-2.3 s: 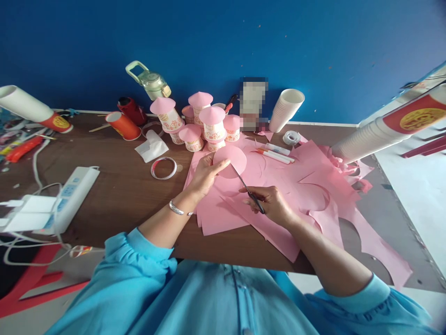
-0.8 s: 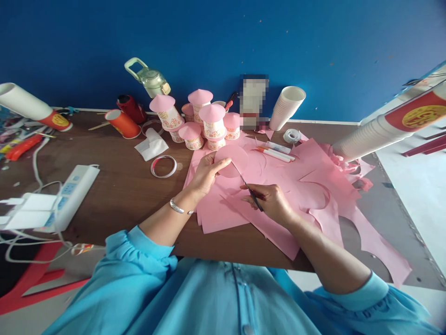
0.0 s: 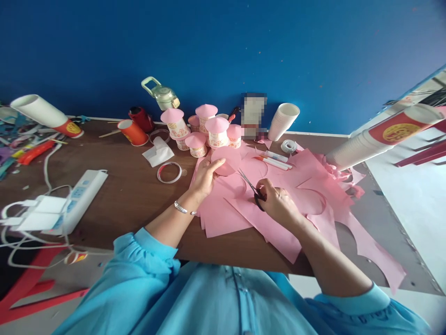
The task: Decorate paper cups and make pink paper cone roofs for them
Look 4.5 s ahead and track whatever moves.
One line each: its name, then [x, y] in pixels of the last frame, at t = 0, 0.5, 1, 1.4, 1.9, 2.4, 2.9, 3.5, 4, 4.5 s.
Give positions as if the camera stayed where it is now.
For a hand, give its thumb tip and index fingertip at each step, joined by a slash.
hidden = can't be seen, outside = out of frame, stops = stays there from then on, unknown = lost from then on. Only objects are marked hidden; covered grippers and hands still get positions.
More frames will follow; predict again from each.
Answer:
pink paper circle: [226, 161] [227, 162] [227, 161] [235, 170] [236, 201] hidden hidden hidden hidden hidden
black-handled scissors: [252, 187] [268, 185] [271, 183] [273, 182] stops
white glue tube with blue label: [277, 156] [277, 156] [277, 156] [277, 156] [277, 156] [274, 152] [263, 163] [254, 163] [261, 162] [260, 157]
left hand: [226, 159]/[226, 159] [225, 159]/[225, 157] [229, 164]/[224, 162] [238, 176]/[230, 167] [225, 195]/[224, 186] [245, 171]/[249, 163] [241, 155]/[244, 152] [249, 167]/[248, 162] [246, 164]/[244, 161] [254, 165]/[252, 149]
right hand: [254, 196]/[255, 189] [281, 192]/[275, 183] [285, 180]/[276, 174] [252, 176]/[250, 177] [252, 198]/[249, 194] [280, 154]/[275, 152] [259, 161]/[253, 161] [265, 160]/[257, 163] [270, 155]/[265, 158] [268, 157]/[263, 156]

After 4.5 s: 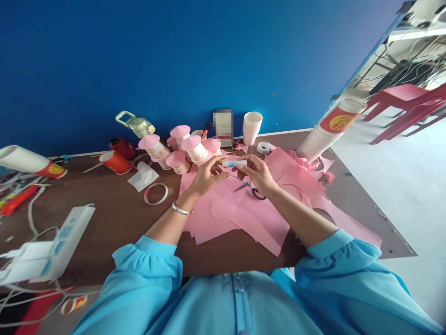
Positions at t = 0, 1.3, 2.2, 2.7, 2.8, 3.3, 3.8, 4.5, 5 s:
white glue tube with blue label: [234, 164] [231, 192] [235, 188] [236, 188] [237, 186] [235, 194] [231, 199] stops
left hand: [231, 173]/[227, 158] [200, 157]/[191, 158] [205, 154]/[195, 151] [204, 157]/[191, 149] [201, 161]/[188, 153] [234, 202]/[230, 190] [229, 202]/[229, 198] [231, 205]/[230, 203] [229, 204]/[227, 202]
right hand: [237, 164]/[237, 163] [236, 189]/[239, 196] [243, 186]/[243, 193] [244, 187]/[243, 192] [244, 185]/[243, 191] [241, 187]/[237, 190] [238, 192]/[244, 206] [241, 190]/[248, 208] [238, 198]/[239, 200]

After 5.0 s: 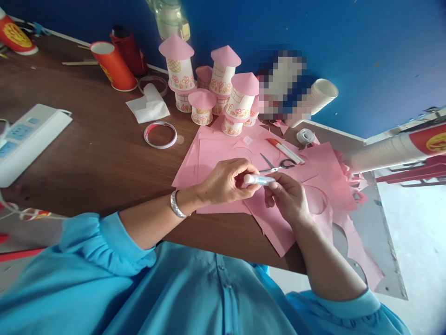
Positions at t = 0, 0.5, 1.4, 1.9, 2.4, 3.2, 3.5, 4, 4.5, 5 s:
white glue tube with blue label: [259, 180] [262, 178] [255, 170] [252, 172] [246, 175] [251, 171] [252, 170] [267, 169] [250, 172] [255, 171]
left hand: [257, 184]/[256, 180] [261, 187]/[259, 173] [227, 191]/[235, 188] [227, 187]/[232, 186] stops
right hand: [269, 181]/[263, 183] [277, 178]/[270, 180] [245, 173]/[248, 161] [244, 174]/[243, 161] [238, 177]/[236, 165] [244, 173]/[244, 164] [246, 172]/[245, 164] [258, 169]/[262, 159] [243, 174]/[243, 167] [249, 172]/[250, 165]

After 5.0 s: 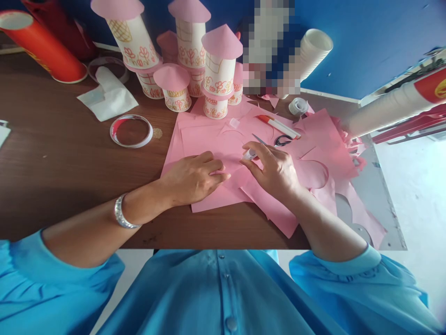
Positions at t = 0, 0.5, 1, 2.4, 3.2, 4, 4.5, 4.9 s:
pink paper circle: [229, 169] [228, 169] [228, 169] [228, 168] [229, 169] [242, 159] stops
white glue tube with blue label: [249, 155] [246, 158] [245, 155] [261, 152] [251, 157] [299, 143] [333, 158] [328, 141]
left hand: [220, 178]/[225, 177] [221, 178]/[225, 177] [221, 178]/[224, 177] [221, 179]/[226, 177] [221, 179]/[226, 175] [218, 167]/[225, 159] [277, 158]/[284, 143] [271, 139]/[257, 141]
right hand: [242, 157]/[243, 150] [240, 159]/[239, 150] [238, 158]/[237, 149] [253, 153]/[252, 145] [243, 159]/[240, 151] [295, 131]/[273, 131] [301, 139]/[271, 143] [293, 146]/[277, 132]

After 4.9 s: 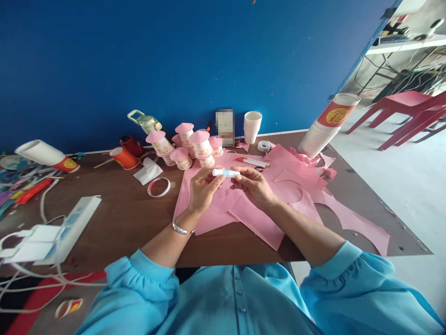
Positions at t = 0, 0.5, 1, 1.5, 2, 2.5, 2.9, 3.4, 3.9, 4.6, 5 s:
pink paper circle: [221, 190] [221, 190] [221, 190] [221, 190] [221, 190] [222, 193] [222, 191] [219, 180] [219, 185] [223, 191] [224, 192]
white glue tube with blue label: [226, 173] [218, 172] [223, 175] [226, 175] [242, 165] [241, 171] stops
left hand: [225, 175]/[223, 177] [220, 173]/[217, 178] [224, 176]/[221, 178] [224, 176]/[221, 177] [220, 185]/[217, 176] [217, 203]/[217, 189] [217, 204]/[216, 192] [219, 183]/[214, 178] [216, 177]/[211, 183] [221, 183]/[217, 187] [222, 184]/[218, 189]
right hand: [237, 176]/[233, 170] [241, 168]/[237, 173] [233, 179]/[237, 174] [235, 176]/[235, 174] [248, 166]/[248, 164] [251, 170]/[245, 163] [235, 182]/[233, 178] [233, 175]/[232, 178] [229, 181]/[235, 184] [227, 184]/[234, 189] [226, 185]/[235, 190]

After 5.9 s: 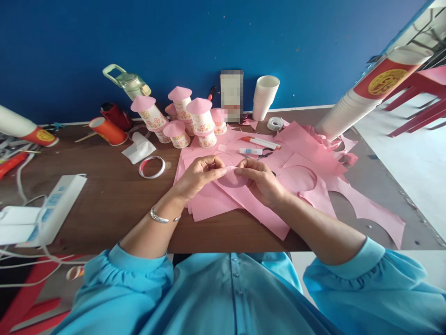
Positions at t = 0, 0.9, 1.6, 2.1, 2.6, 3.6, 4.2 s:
left hand: [229, 170]/[221, 175] [230, 173]/[222, 177] [231, 174]/[222, 179] [232, 173]/[227, 176] [227, 169]/[223, 173] [229, 169]/[222, 173] [236, 177]/[231, 177]
right hand: [234, 169]/[242, 173] [236, 168]/[245, 173] [236, 168]/[245, 174] [231, 173]/[241, 176] [235, 163]/[234, 165] [233, 168]/[235, 176] [231, 171]/[237, 177]

